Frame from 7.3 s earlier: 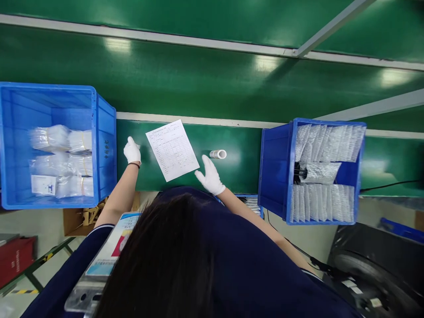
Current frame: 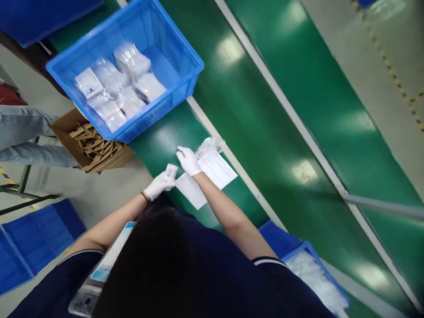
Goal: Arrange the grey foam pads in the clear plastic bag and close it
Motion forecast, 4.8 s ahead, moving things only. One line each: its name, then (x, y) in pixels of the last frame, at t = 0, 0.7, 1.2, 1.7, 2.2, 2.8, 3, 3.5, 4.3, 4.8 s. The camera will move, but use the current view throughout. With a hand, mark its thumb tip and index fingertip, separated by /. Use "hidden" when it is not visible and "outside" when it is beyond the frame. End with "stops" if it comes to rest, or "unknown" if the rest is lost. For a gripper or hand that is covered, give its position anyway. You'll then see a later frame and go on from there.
roll of white barcode labels: (177, 185) (214, 198) (220, 218) (218, 205) (216, 224) (221, 270) (223, 271) (226, 277) (224, 268) (225, 265)
yellow rubber band: (169, 144) (172, 137) (174, 132) stops
right hand: (178, 154)/(175, 150) (204, 207)/(218, 190) (217, 230)/(218, 201) (222, 216)/(226, 201) (212, 246)/(216, 209) (226, 291)/(214, 252) (223, 291)/(222, 251) (220, 295)/(225, 261) (220, 278)/(225, 257) (235, 259)/(231, 248)

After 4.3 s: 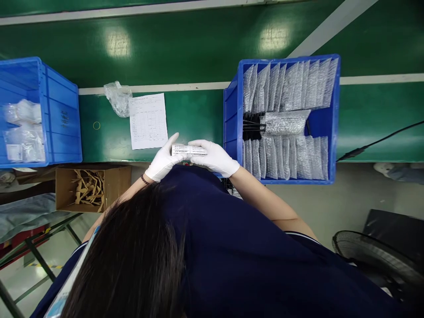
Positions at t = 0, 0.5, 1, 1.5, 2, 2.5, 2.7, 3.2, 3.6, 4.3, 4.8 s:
roll of white barcode labels: (189, 151) (191, 149) (179, 143) (181, 138) (176, 126) (184, 118) (186, 120) (175, 126) (161, 105) (165, 105) (155, 115)
black device in bubble-wrap pouch: (282, 123) (282, 123) (282, 123) (283, 116) (285, 120) (225, 120) (219, 112) (190, 136) (184, 124) (190, 123) (189, 118)
right hand: (188, 159)/(187, 145) (191, 138)/(189, 138) (183, 129)/(184, 131) (259, 122)/(280, 114) (313, 118)/(306, 116) (240, 120)/(235, 122) (225, 123)/(220, 125) (188, 144)/(190, 146) (192, 148)/(196, 156) (195, 154)/(201, 164) (196, 149)/(202, 157)

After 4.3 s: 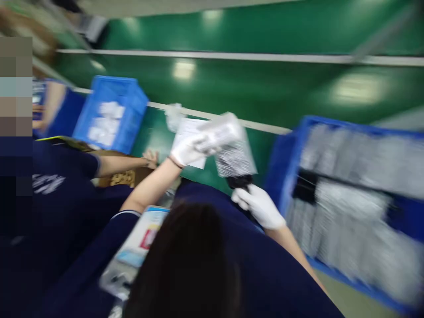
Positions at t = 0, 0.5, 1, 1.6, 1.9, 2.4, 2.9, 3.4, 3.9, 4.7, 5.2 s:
roll of white barcode labels: (217, 134) (205, 140) (204, 152) (212, 167) (212, 169) (216, 170) (216, 171) (218, 170) (220, 171) stops
black device in bubble-wrap pouch: (235, 156) (232, 153) (255, 149) (244, 151) (246, 148) (251, 148) (253, 148) (257, 149) (261, 149) stops
left hand: (207, 135)/(216, 132) (199, 142)/(206, 137) (196, 156)/(203, 148) (213, 170)/(219, 162) (211, 171)/(219, 163) (212, 168)/(223, 164) (214, 168)/(225, 165) (215, 168)/(225, 164) stops
right hand: (231, 188)/(232, 198) (233, 183)/(235, 192) (246, 183)/(244, 193) (234, 187)/(231, 198) (232, 184)/(230, 194) (236, 185)/(232, 196) (236, 185)/(232, 195) (238, 185)/(233, 194) (240, 185)/(234, 194) stops

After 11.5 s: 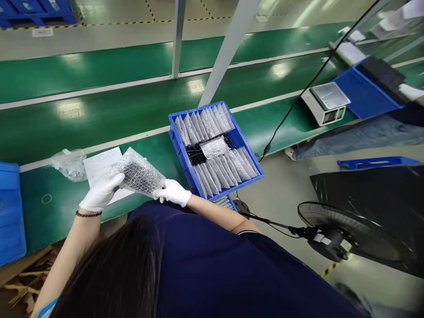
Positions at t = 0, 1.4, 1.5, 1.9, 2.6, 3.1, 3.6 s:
roll of white barcode labels: hidden (116, 203) (107, 208) (62, 230) (37, 237) (108, 211) (174, 288)
printed paper form: (106, 172) (106, 172) (106, 172) (108, 181) (124, 176) (117, 173) (117, 173)
black device in bubble-wrap pouch: (140, 174) (205, 151) (209, 149) stops
left hand: (125, 172)/(131, 164) (111, 206)/(116, 198) (103, 212)/(107, 204) (60, 232)/(70, 218) (31, 239)/(50, 221) (97, 225)/(113, 200) (168, 304)/(177, 267)

